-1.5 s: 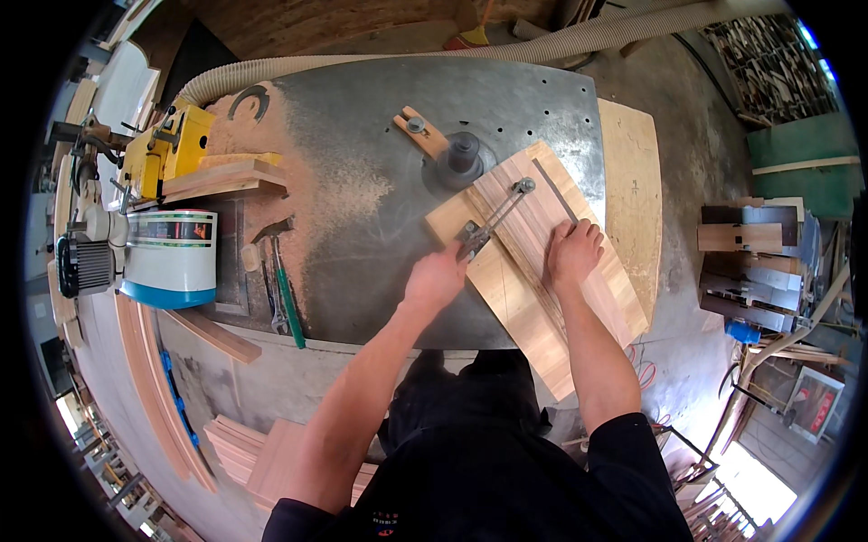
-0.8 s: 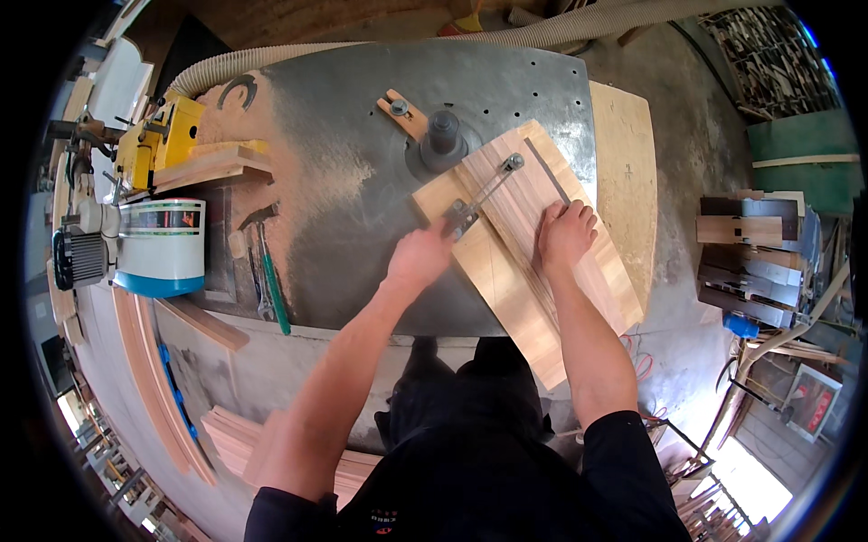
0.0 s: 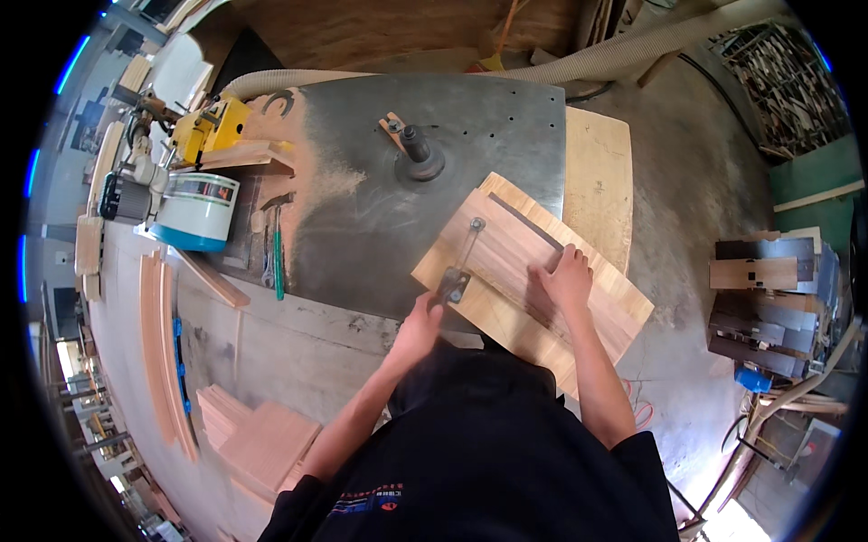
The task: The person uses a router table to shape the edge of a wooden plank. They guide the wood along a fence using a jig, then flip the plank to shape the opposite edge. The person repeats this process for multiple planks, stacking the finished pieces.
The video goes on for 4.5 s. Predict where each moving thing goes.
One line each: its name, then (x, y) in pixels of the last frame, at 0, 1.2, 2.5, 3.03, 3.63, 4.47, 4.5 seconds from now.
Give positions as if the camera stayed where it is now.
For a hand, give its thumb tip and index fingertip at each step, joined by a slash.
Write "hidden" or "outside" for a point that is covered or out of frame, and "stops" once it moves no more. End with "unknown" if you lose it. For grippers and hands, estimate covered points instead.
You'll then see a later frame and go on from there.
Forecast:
wooden jig with toggle clamp: (529, 282) (531, 263) stops
wooden plank: (542, 275) (368, 425) (235, 347) (156, 232) (138, 236) stops
left hand: (439, 309)/(431, 297) (292, 481)/(299, 433) (202, 361)/(213, 334) (230, 308)/(241, 303) (211, 278)/(219, 277) (217, 266)/(215, 266) (217, 266)/(215, 266)
right hand: (535, 268)/(567, 251) (393, 404)/(394, 397) (263, 387)/(270, 337) (161, 260)/(163, 224) (144, 253)/(143, 232) stops

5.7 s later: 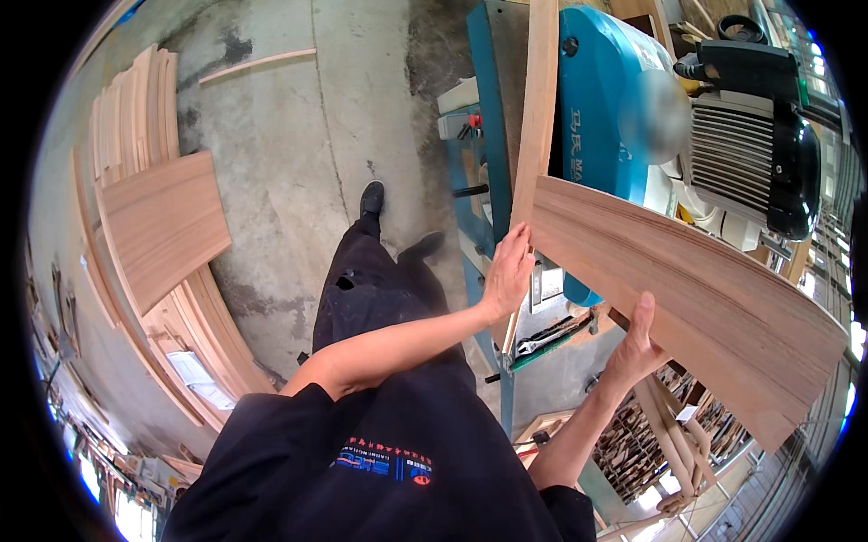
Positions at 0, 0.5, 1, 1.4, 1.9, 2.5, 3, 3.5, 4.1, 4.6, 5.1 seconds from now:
wooden plank: (685, 291) (686, 294) (690, 293) (703, 320) (569, 386) (464, 456) (443, 513) (418, 522) (396, 538) outside (368, 536)
left hand: (530, 255)/(524, 228) (532, 244)/(526, 218) (537, 203)/(532, 175) (515, 233)/(508, 212) (548, 271)/(569, 317) (532, 473)/(521, 480) (473, 520)/(464, 520) (405, 517)/(403, 510) (400, 529)/(395, 521) (387, 532)/(385, 527) (377, 522)/(373, 517)
right hand: (644, 295)/(683, 293) (645, 298)/(685, 295) (646, 295)/(685, 295) (667, 343)/(706, 336) (553, 442)/(588, 410) (412, 494)/(401, 475) (364, 494)/(355, 479) (390, 519)/(389, 508) (385, 525)/(385, 518) (373, 530)/(373, 524) (357, 525)/(353, 521)

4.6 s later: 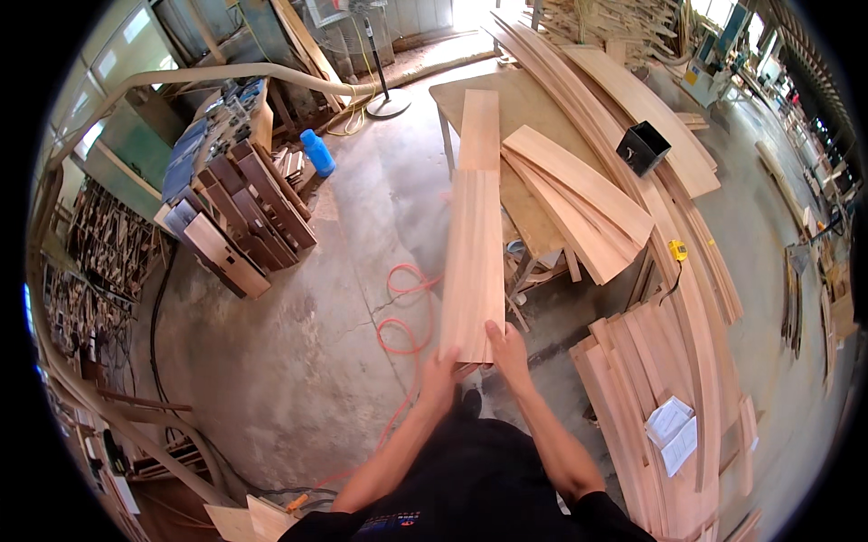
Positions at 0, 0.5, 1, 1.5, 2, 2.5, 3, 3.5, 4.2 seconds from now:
wooden jig with toggle clamp: (269, 520) (269, 520) (269, 520) (269, 520) (269, 520) (269, 520) (269, 520) outside outside
wooden plank: (473, 264) (478, 152) (477, 140) (477, 140) (477, 140) hidden hidden hidden hidden
wooden plank: (580, 180) (580, 180) (580, 180) (565, 180) (484, 338) (402, 535) outside (278, 534) (280, 535)
left hand: (456, 346)/(456, 337) (458, 221)/(464, 226) (451, 215)/(455, 217) (445, 352)/(450, 353) (418, 374)/(435, 333) outside outside outside outside
right hand: (491, 325)/(487, 334) (514, 241)/(521, 243) (579, 235)/(598, 208) (587, 223)/(591, 186) (539, 294)/(518, 365) (400, 529)/(418, 520) outside/(313, 540) outside/(263, 535) (289, 541)/outside

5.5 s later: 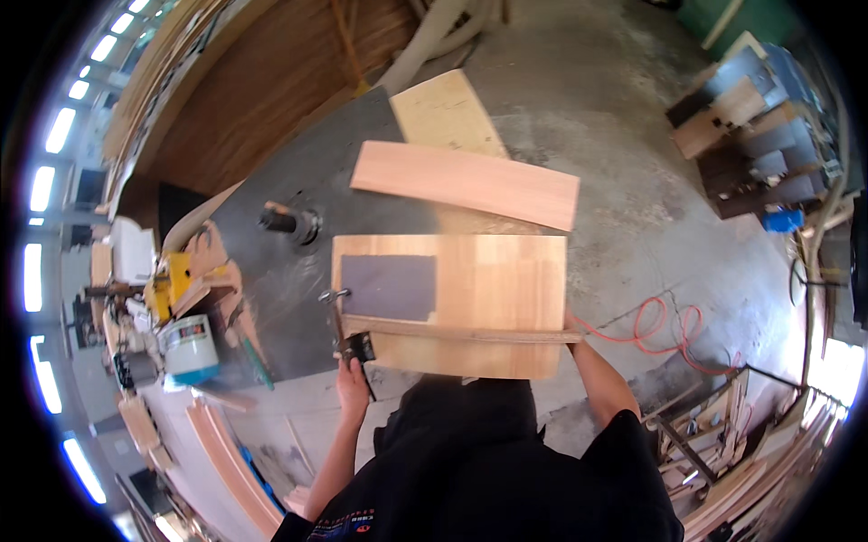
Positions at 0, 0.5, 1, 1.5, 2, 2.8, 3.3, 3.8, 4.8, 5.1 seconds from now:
wooden jig with toggle clamp: (450, 304) (449, 300) (444, 298) (443, 296) (450, 298) (415, 301) (449, 306) (436, 299) stops
wooden plank: (465, 180) (465, 180) (465, 180) (465, 180) (465, 180) (465, 180) (465, 180) (459, 173) (441, 272) (447, 271)
orange air blow gun with hose: hidden (604, 276) (384, 290) (366, 282) (643, 291) (555, 273) hidden hidden hidden hidden
left hand: (354, 360)/(352, 357) (361, 360)/(354, 354) (365, 359)/(360, 355) (369, 359)/(364, 356) (346, 358)/(345, 357) (298, 355)/(293, 361) (341, 368)/(349, 373) (360, 388)/(350, 372) (372, 379)/(365, 369) (376, 379)/(370, 366)
right hand: (529, 307)/(527, 296) (600, 269)/(598, 268) (413, 293)/(425, 286) (398, 286)/(410, 276) (629, 299)/(633, 283) (538, 281)/(541, 268) (589, 238)/(604, 210) (460, 203)/(447, 152) (448, 302)/(437, 250) (453, 297)/(447, 251)

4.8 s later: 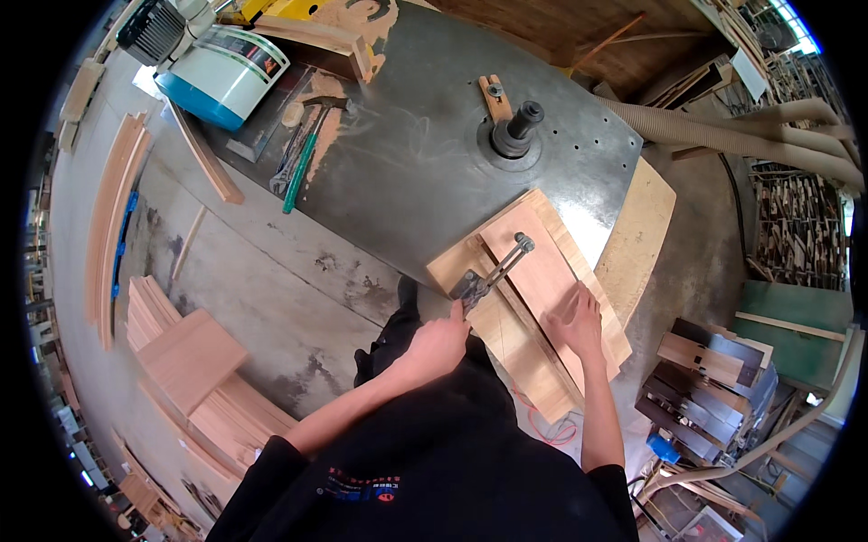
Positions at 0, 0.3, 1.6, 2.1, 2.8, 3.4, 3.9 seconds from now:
wooden jig with toggle clamp: (529, 301) (523, 299) (509, 275) (491, 256) (507, 247) (518, 253) (527, 291)
wooden plank: (549, 287) (548, 288) (518, 279) (510, 263) (529, 260) (536, 264) (531, 294)
left hand: (464, 330)/(454, 310) (466, 332)/(459, 311) (427, 258)/(416, 247) (428, 222)/(421, 215) (462, 203)/(450, 199) (475, 196)/(464, 192) (441, 266)/(439, 253)
right hand: (550, 319)/(581, 283) (550, 316)/(580, 287) (522, 261)/(540, 268) (525, 252)/(534, 263) (545, 254)/(551, 265) (552, 254)/(558, 265) (545, 276)/(555, 284)

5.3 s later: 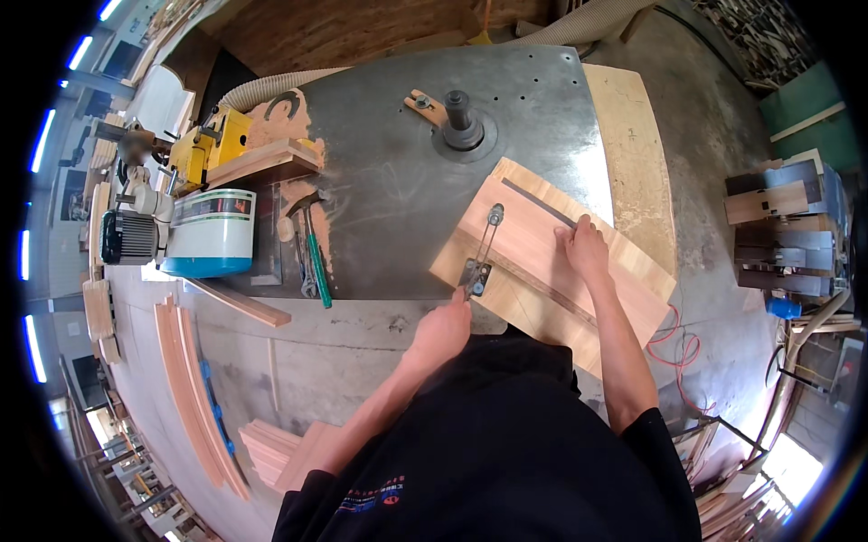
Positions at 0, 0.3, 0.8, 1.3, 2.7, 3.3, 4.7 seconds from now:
wooden jig with toggle clamp: (551, 264) (552, 264) (550, 262) (553, 261) (519, 245) (513, 230) (538, 214)
wooden plank: (563, 257) (564, 258) (563, 258) (563, 258) (537, 234) (532, 222) (552, 214)
left hand: (466, 309)/(458, 292) (467, 308)/(460, 291) (480, 297)/(462, 283) (449, 281)/(451, 256) (439, 254)/(431, 251) (448, 241)/(442, 232) (456, 206)/(447, 205)
right hand: (560, 228)/(580, 231) (559, 233)/(579, 230) (556, 236)/(573, 235) (557, 236)/(574, 236) (535, 214)/(547, 217) (549, 210)/(556, 214) (558, 199)/(568, 204)

